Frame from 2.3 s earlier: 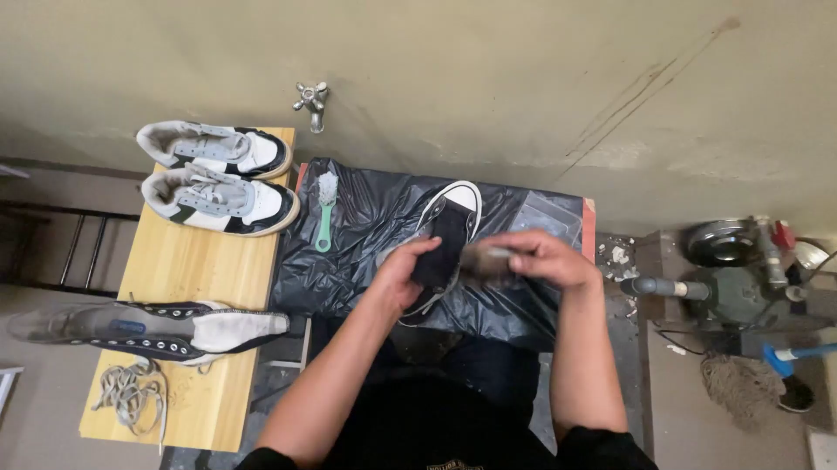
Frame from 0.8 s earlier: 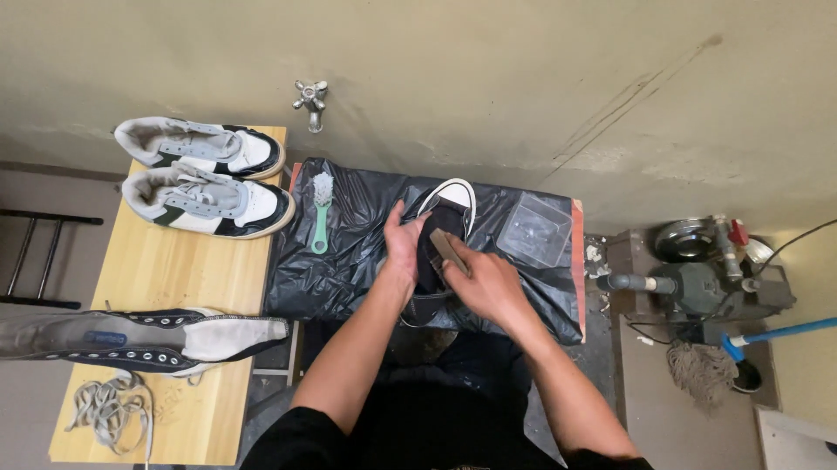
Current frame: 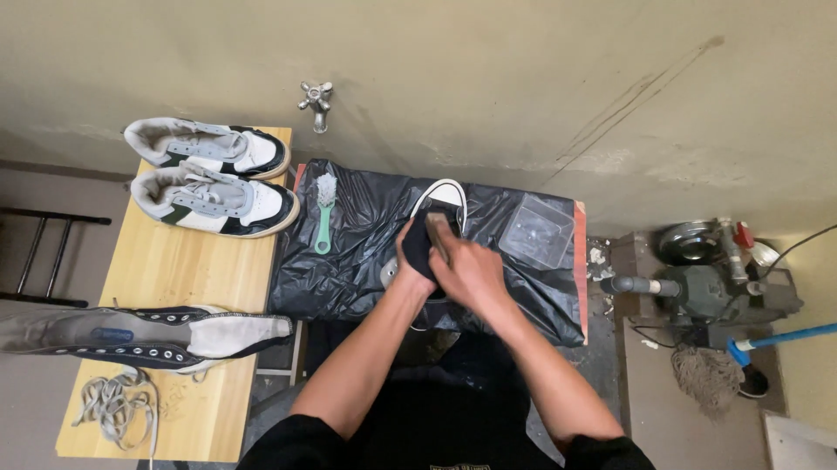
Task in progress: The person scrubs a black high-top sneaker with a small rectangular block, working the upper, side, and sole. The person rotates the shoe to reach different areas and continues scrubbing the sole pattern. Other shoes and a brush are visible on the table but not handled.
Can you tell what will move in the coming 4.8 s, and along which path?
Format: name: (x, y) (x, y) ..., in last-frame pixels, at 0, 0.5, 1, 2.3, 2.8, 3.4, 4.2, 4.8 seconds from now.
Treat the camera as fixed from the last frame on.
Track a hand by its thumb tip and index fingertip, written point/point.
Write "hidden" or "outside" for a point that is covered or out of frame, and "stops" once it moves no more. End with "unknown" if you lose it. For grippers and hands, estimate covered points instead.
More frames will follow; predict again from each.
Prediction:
small rectangular wooden scrub block: (439, 231) (447, 179) (422, 241) (450, 191) (428, 252) (430, 234) (430, 222) (445, 191)
left hand: (417, 220)/(433, 222) (401, 217)/(429, 213) (393, 222)/(425, 214) (398, 214)/(422, 204) (395, 215)/(422, 212) (397, 220)/(424, 208) (393, 220)/(429, 207) (408, 217)/(422, 207)
right hand: (431, 254)/(434, 226) (455, 200)/(450, 171) (432, 262)/(421, 233) (448, 206)/(452, 179) (425, 273)/(423, 252) (418, 250)/(422, 231) (425, 241)/(436, 220) (448, 202)/(451, 182)

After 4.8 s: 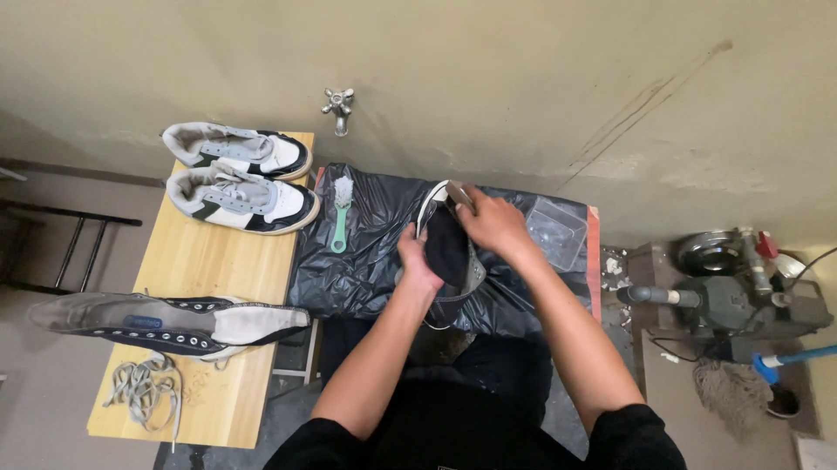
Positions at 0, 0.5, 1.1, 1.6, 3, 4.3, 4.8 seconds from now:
small rectangular wooden scrub block: (459, 197) (447, 243) (448, 195) (451, 194) (469, 197) (435, 242) (441, 209)
left hand: (423, 223)/(436, 215) (417, 235)/(436, 222) (429, 230)/(443, 219) (413, 229)/(443, 215) (441, 231)/(446, 224) (403, 227)/(437, 219) (401, 219)/(441, 212)
right hand: (461, 208)/(465, 190) (445, 258)/(445, 238) (448, 202)/(452, 186) (456, 203)/(455, 184) (474, 204)/(472, 188) (439, 251)/(441, 242) (438, 220)/(445, 212)

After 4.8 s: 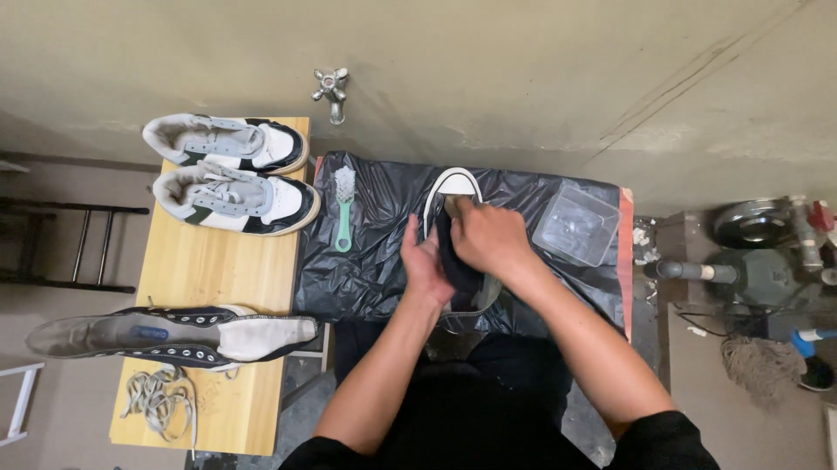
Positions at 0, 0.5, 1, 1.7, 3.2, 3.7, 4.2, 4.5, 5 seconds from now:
small rectangular wooden scrub block: (454, 209) (453, 190) (460, 241) (457, 223) (451, 254) (454, 244) (455, 243) (463, 205) (452, 257)
left hand: (410, 216)/(454, 206) (425, 216)/(455, 205) (411, 223)/(450, 211) (411, 221)/(457, 210) (408, 222)/(455, 212) (407, 226)/(451, 218) (408, 229)/(451, 227) (410, 214)/(465, 211) (403, 220)/(461, 211)
right hand: (451, 223)/(459, 210) (458, 203)/(456, 184) (468, 250)/(464, 242) (466, 227)/(465, 223) (452, 261)/(462, 264) (453, 264)/(460, 261) (453, 262)/(461, 264) (470, 216)/(460, 201) (457, 265)/(452, 262)

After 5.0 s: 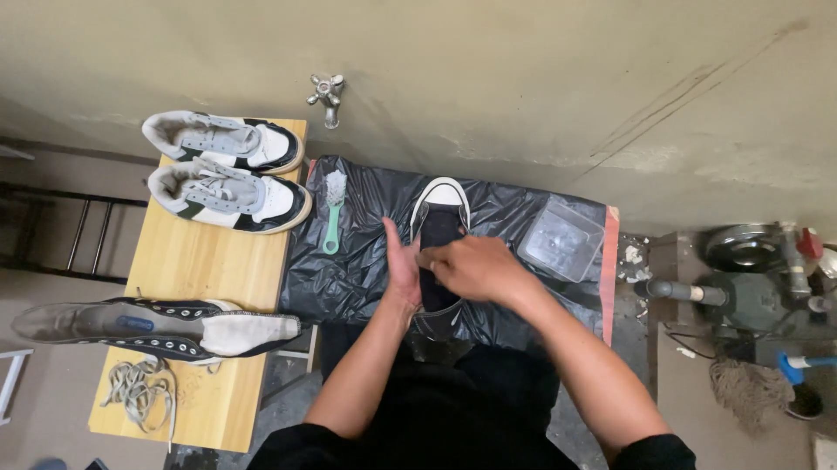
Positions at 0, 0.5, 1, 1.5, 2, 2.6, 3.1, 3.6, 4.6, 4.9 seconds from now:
small rectangular wooden scrub block: (428, 260) (431, 242) (440, 219) (441, 197) (437, 245) (438, 227) (431, 212) (435, 203) (436, 250) (452, 206)
left hand: (384, 222)/(442, 216) (375, 227)/(436, 225) (387, 221)/(443, 215) (394, 215)/(443, 213) (385, 216)/(439, 210) (388, 213)/(443, 210) (387, 215)/(444, 215) (389, 215)/(448, 215) (396, 214)/(450, 227) (407, 213)/(455, 219)
right hand: (431, 268)/(428, 266) (424, 260)/(434, 259) (438, 233)/(437, 217) (446, 207)/(447, 191) (438, 252)/(437, 245) (439, 237)/(443, 228) (433, 229)/(433, 207) (440, 216)/(441, 192) (438, 249)/(435, 242) (457, 218)/(457, 196)

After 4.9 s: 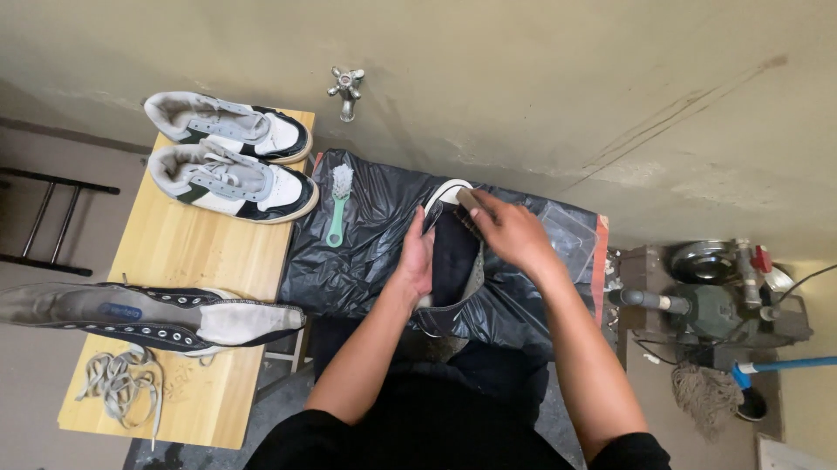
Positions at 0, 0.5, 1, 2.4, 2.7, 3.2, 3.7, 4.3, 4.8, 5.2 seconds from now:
small rectangular wooden scrub block: (468, 201) (445, 254) (441, 228) (455, 203) (448, 233) (444, 232) (445, 235) (443, 236) (446, 233) (447, 230)
left hand: (420, 207)/(464, 216) (406, 204)/(460, 217) (393, 213)/(447, 216) (403, 206)/(459, 210) (402, 216)/(453, 217) (400, 213)/(452, 217) (401, 209)/(454, 211) (402, 212)/(455, 214) (399, 213)/(456, 215) (398, 217)/(452, 217)
right hand: (475, 212)/(472, 193) (452, 256)/(447, 251) (441, 248)/(448, 233) (462, 217)/(459, 199) (457, 234)/(453, 230) (450, 237)/(447, 229) stops

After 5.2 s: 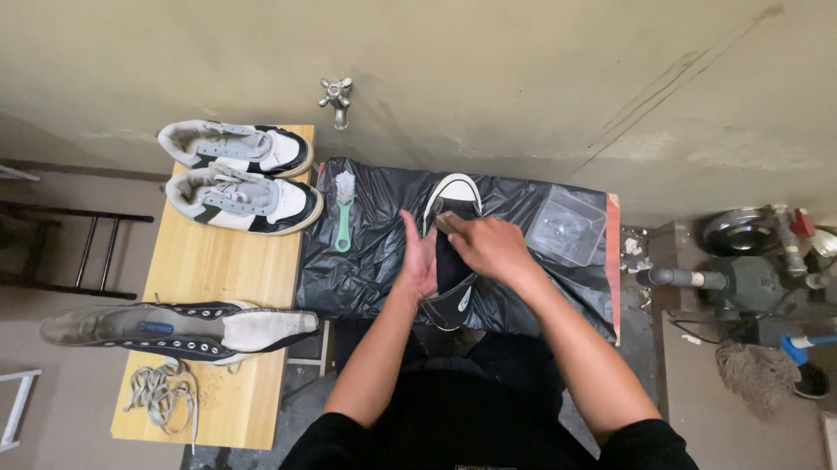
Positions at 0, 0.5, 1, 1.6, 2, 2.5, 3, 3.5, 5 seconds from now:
small rectangular wooden scrub block: (447, 225) (448, 197) (461, 204) (458, 222) (452, 247) (460, 212) (462, 247) (464, 197) (456, 218)
left hand: (400, 217)/(455, 211) (399, 210)/(457, 205) (405, 206)/(464, 213) (415, 204)/(462, 216) (395, 197)/(457, 216) (413, 210)/(459, 217) (413, 214)/(453, 218) (443, 225)/(455, 221) (398, 221)/(454, 212)
right hand: (450, 236)/(448, 225) (466, 199)/(446, 184) (451, 225)/(455, 190) (453, 242)/(440, 217) (451, 271)/(441, 244) (456, 233)/(449, 205) (461, 271)/(447, 237) (453, 213)/(451, 186) (452, 241)/(445, 210)

